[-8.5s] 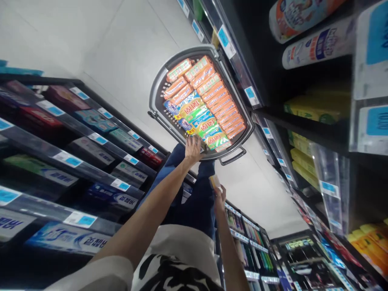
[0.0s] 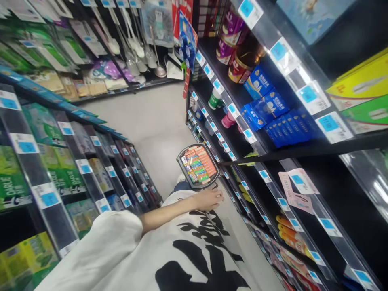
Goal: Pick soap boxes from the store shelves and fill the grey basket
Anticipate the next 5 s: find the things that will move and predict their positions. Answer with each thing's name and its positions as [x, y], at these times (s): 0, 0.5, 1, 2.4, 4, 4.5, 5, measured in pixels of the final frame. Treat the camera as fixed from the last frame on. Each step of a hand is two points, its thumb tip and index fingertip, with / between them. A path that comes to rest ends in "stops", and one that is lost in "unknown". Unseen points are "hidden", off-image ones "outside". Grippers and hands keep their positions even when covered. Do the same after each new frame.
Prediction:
green, yellow and blue soap pack: [203, 178] [203, 178] [203, 178] [201, 177] [204, 195] [209, 199] [221, 215]
left hand: [217, 206]/[222, 203] [189, 196]/[191, 195] [177, 209]/[173, 200] [178, 206]/[173, 194] [201, 186]/[200, 186] unknown

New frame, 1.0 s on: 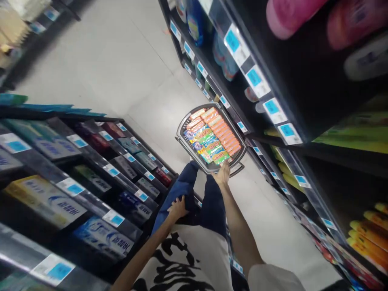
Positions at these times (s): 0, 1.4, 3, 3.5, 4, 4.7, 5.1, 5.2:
green, yellow and blue soap pack: [221, 158] [219, 157] [223, 250] outside outside outside outside outside
left hand: [189, 212]/[184, 196] [192, 202]/[183, 187] [215, 228]/[214, 209] unknown
right hand: [212, 171]/[226, 160] [214, 161]/[225, 150] [215, 278]/[228, 238] outside unknown

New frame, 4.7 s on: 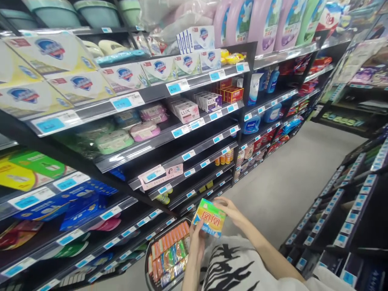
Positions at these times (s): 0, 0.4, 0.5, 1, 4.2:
green, yellow and blue soap pack: [210, 218] [225, 201] [233, 199] [268, 199] hidden
left hand: [203, 217]/[201, 214] [220, 203]/[216, 202] [234, 205]/[224, 199] [270, 211]/[264, 193] unknown
right hand: [214, 202]/[214, 200] [233, 196]/[228, 195] [240, 190]/[232, 193] [264, 184]/[261, 188] [271, 177]/[271, 181]

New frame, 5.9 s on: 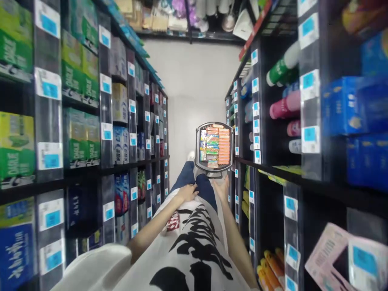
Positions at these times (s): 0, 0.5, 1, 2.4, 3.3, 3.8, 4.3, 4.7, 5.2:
green, yellow and blue soap pack: [212, 151] [212, 151] [211, 148] [211, 175] [227, 219] [203, 267] [199, 255] outside outside
left hand: [198, 191]/[197, 188] [183, 180]/[185, 182] [181, 170]/[183, 172] [199, 174]/[200, 176] [219, 238]/[224, 209] [189, 274]/[203, 286] [197, 248]/[204, 235] outside/[226, 269] outside
right hand: [215, 179]/[227, 174] [207, 153]/[219, 152] [205, 148]/[216, 148] [207, 185]/[217, 168] [238, 232]/[234, 208] unknown

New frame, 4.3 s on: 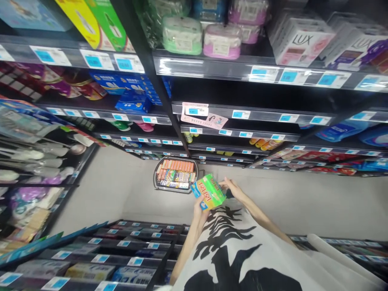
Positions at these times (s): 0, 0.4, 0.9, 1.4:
green, yellow and blue soap pack: [209, 192] [234, 178] [269, 155] [283, 133]
left hand: [204, 194]/[207, 188] [235, 180]/[230, 174] [260, 177]/[255, 172] [243, 192]/[242, 189]
right hand: [224, 177]/[215, 187] [245, 185]/[239, 170] [276, 160]/[273, 150] [286, 136]/[292, 126]

